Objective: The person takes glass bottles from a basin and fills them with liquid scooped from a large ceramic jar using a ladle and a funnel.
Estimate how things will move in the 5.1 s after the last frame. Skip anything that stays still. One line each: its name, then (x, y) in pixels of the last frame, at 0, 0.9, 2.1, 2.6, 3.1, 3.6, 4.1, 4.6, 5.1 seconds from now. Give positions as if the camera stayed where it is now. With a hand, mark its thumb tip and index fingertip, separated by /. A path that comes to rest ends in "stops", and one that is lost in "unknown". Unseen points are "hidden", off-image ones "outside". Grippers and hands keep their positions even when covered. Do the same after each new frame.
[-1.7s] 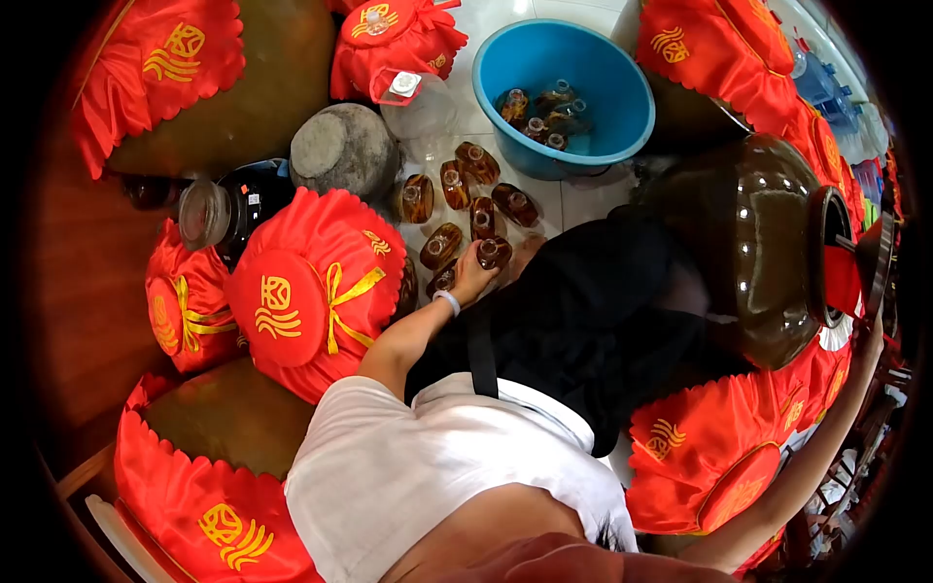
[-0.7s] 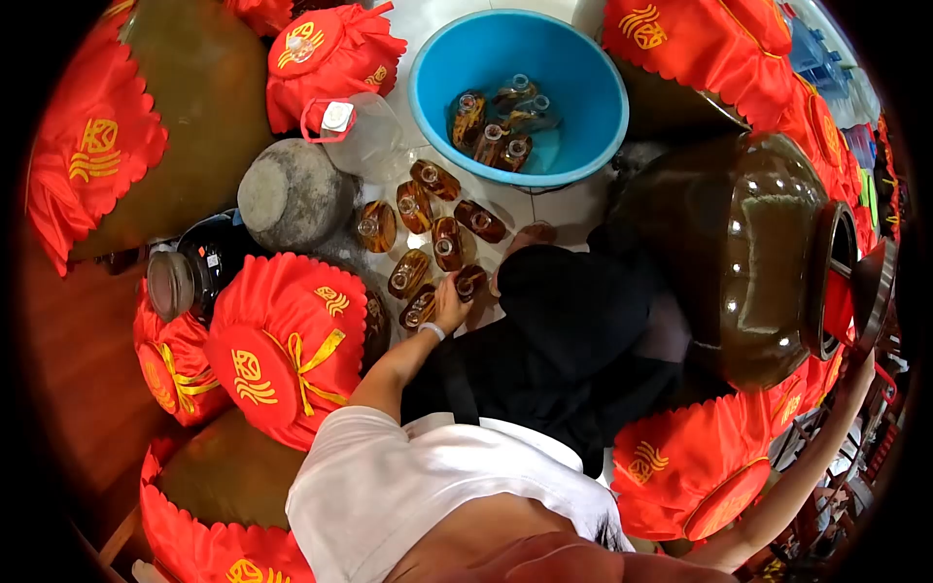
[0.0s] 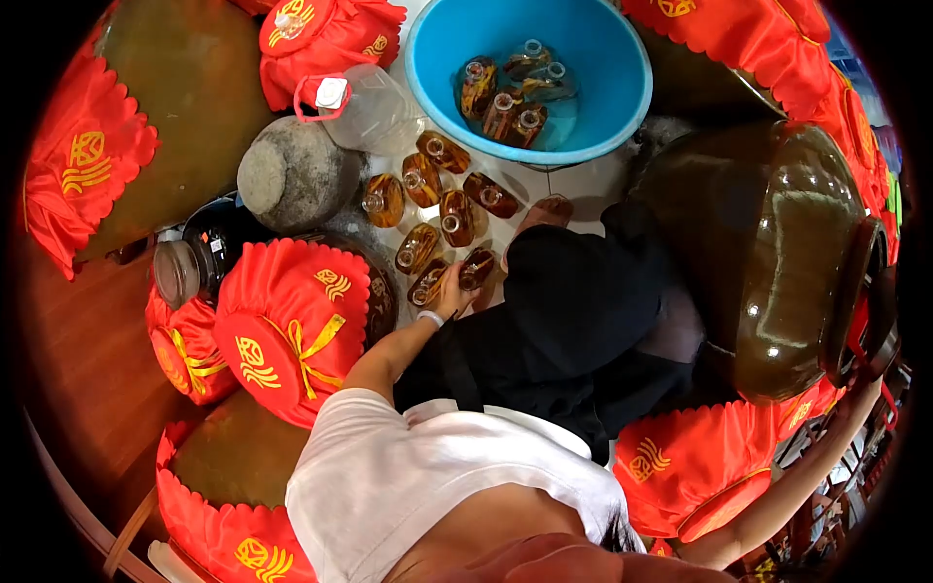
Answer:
glass bottle of amber liquid: (475, 270) (479, 252) (497, 240) (497, 240) hidden hidden hidden hidden hidden
round glass bottle with herbs: (547, 85) (547, 85) (560, 84) (562, 79) (591, 59) (755, 330) (808, 355) (821, 372) (824, 399)
stainless steel funnel: (880, 326) (879, 325) (862, 353) (865, 346) (878, 303) hidden hidden hidden hidden
red plastic ladle: (857, 321) (858, 326) (841, 364) (837, 346) (846, 307) (864, 356) (879, 399) (869, 436) (865, 448)
left hand: (477, 291)/(462, 260) (478, 273)/(470, 252) (558, 89)/(551, 60) (566, 72)/(559, 58) outside (837, 343)/(836, 320) (868, 387)/(869, 358) (866, 411)/(888, 371) (861, 432)/(883, 401)
right hand: (874, 361)/(869, 353) (873, 365)/(868, 355) (860, 395)/(857, 381) (859, 390)/(860, 374) (872, 352)/(861, 349) (885, 391)/(876, 389) unknown

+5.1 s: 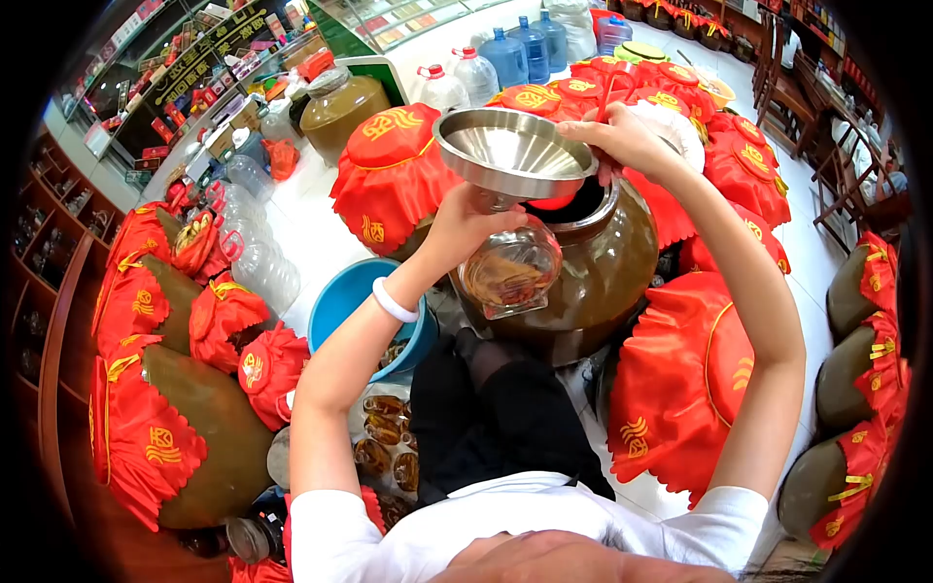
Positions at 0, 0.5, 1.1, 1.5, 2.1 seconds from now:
round glass bottle with herbs: (509, 264) (459, 296) (402, 337) (356, 345) (366, 352)
stainless steel funnel: (513, 154) (420, 213) (353, 291) (291, 342) (299, 349)
left hand: (521, 219)/(519, 188) (443, 267)/(427, 235) (361, 323)/(356, 306) (319, 358)/(311, 343) (320, 362)/(313, 347)
right hand: (559, 124)/(587, 156) (559, 147)/(580, 169) (523, 186)/(542, 194) (527, 203)/(531, 203) (507, 200)/(510, 203)

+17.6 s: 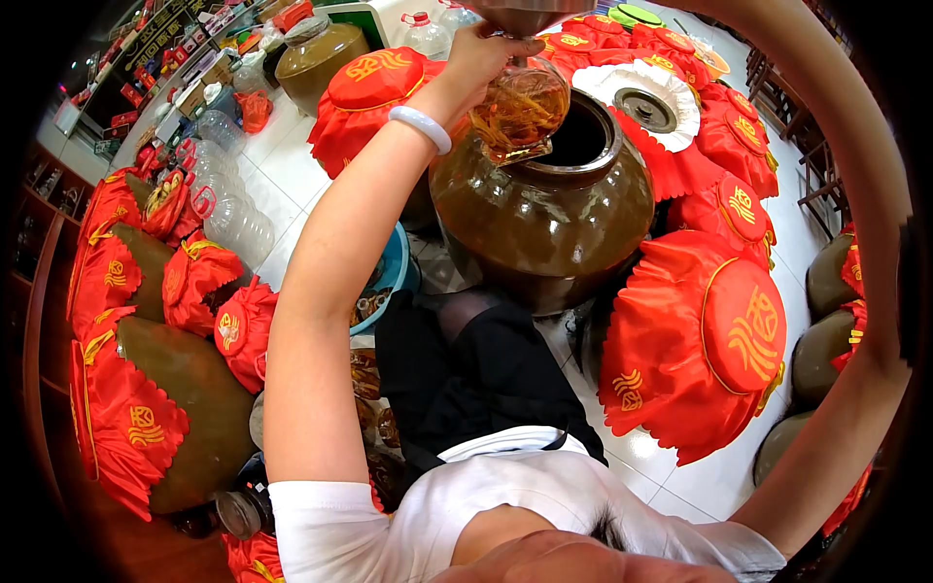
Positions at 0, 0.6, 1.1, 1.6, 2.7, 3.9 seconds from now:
red plastic ladle: hidden (631, 6) (641, 15) (651, 23) (626, 29) hidden
left hand: (536, 44)/(527, 33) (536, 43)/(526, 31) (534, 43)/(527, 33) (532, 43)/(522, 25) (542, 50)/(532, 38) (551, 58)/(537, 28)
right hand: outside outside outside (637, 23)/(608, 2) (695, 29)/(685, 30) (515, 129)/(518, 126)

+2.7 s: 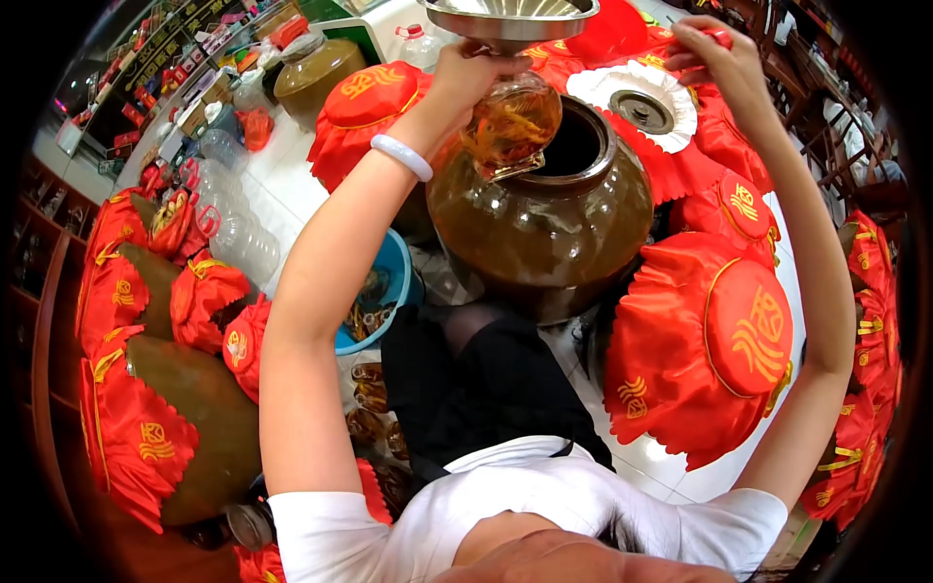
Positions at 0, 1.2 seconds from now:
right hand: (679, 26)/(670, 28) (510, 140)/(513, 136)

